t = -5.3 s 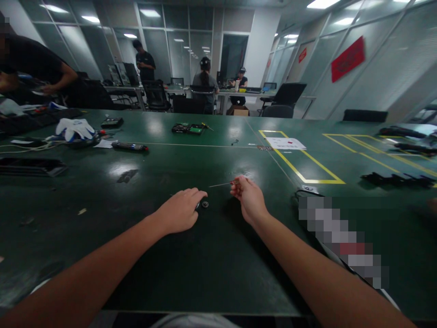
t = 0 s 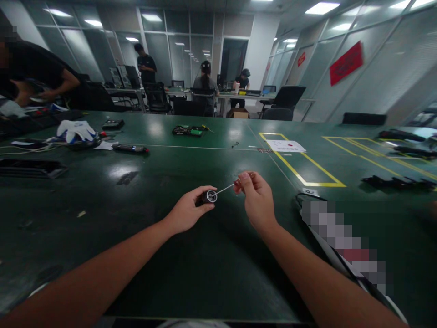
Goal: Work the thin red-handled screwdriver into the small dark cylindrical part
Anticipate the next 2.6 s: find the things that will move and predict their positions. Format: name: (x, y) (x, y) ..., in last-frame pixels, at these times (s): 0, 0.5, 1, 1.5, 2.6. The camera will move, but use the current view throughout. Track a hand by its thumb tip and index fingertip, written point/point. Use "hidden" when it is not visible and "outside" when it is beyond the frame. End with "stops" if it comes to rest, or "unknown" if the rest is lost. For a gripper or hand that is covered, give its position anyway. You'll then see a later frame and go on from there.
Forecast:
small dark cylinder with silver rim: (208, 197) (204, 193) (202, 191) (209, 193) (210, 204)
small round dark insert: (212, 196) (207, 192) (205, 190) hidden (215, 202)
left hand: (214, 206)/(217, 191) (208, 201)/(212, 185) (205, 198)/(210, 183) (210, 199)/(217, 185) (215, 209)/(219, 200)
right hand: (243, 172)/(239, 178) (233, 180)/(231, 179) (236, 178)/(232, 180) (241, 175)/(239, 181) (246, 174)/(243, 179)

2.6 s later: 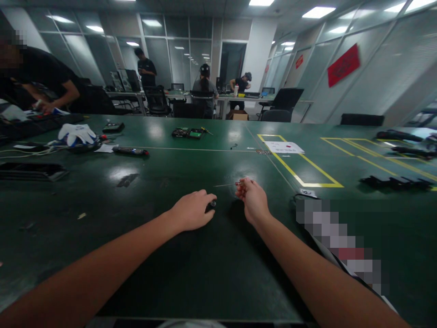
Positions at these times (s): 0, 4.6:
small dark cylinder with silver rim: (208, 206) (42, 190)
left hand: (213, 211)/(217, 201) (47, 192)/(49, 176)

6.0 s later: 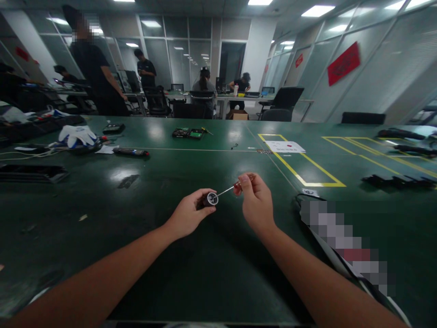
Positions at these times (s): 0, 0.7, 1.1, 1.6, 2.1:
small round dark insert: (212, 199) (207, 194) (211, 193) (227, 209) (227, 209)
left hand: (214, 209)/(217, 193) (207, 202)/(210, 187) (209, 199)/(215, 185) (207, 205)/(213, 191) (223, 215)/(231, 205)

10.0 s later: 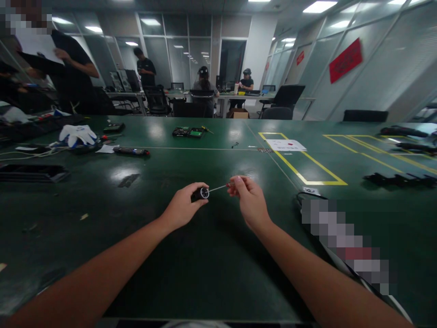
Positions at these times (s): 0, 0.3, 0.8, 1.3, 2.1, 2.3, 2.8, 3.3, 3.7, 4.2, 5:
left hand: (206, 201)/(209, 188) (205, 200)/(208, 186) (205, 199)/(209, 186) (211, 200)/(216, 185) (205, 196)/(209, 182) (204, 195)/(208, 182) (205, 196)/(209, 183) (205, 198)/(211, 184) (206, 196)/(213, 182) (206, 197)/(211, 182) (205, 193)/(213, 177)

